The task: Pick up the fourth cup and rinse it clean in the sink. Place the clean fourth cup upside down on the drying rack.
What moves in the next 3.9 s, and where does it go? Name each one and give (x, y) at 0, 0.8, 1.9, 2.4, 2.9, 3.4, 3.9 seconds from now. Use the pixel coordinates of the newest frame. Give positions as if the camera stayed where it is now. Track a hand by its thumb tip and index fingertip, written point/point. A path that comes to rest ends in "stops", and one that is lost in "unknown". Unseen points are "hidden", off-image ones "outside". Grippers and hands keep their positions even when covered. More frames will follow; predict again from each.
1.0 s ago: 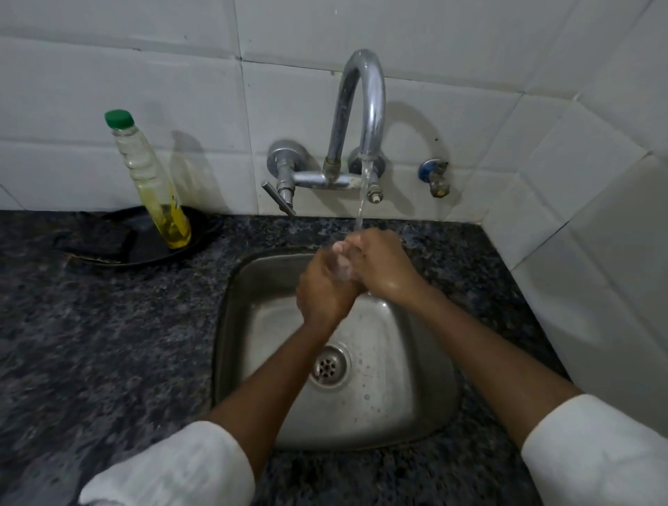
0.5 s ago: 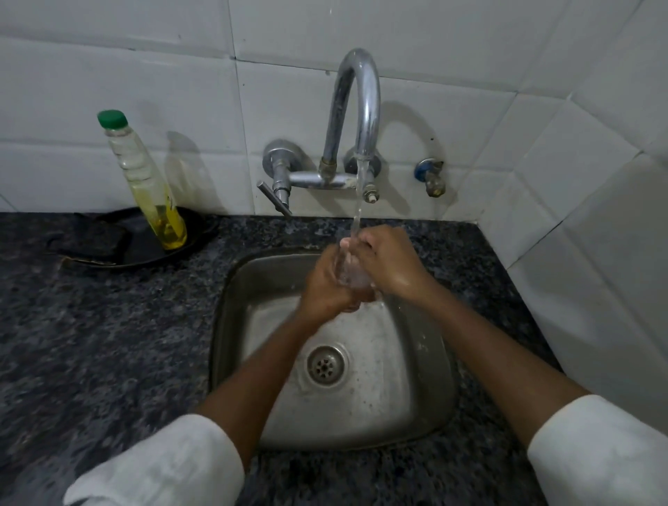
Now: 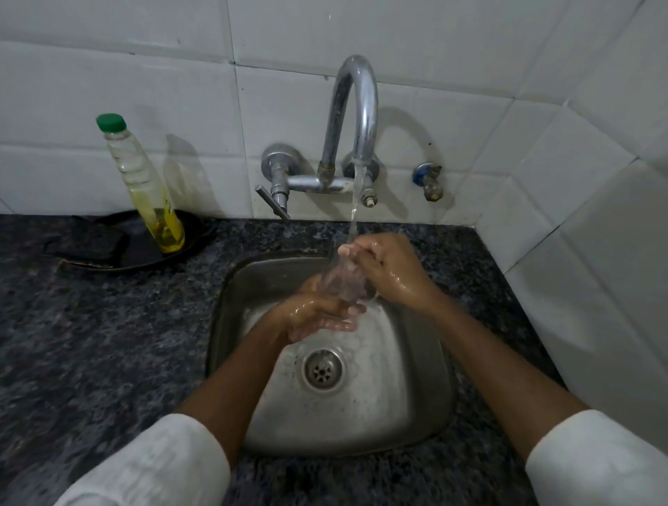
clear drinking glass: (345, 279) (268, 297) (272, 320) (247, 349) outside outside outside
left hand: (360, 316)/(363, 280) (286, 311)/(276, 266) (286, 328)/(285, 285) (177, 355)/(187, 333) outside outside outside
right hand: (342, 243)/(355, 269) (308, 245)/(302, 252) (247, 345)/(273, 301) (220, 376)/(243, 321) outside outside outside

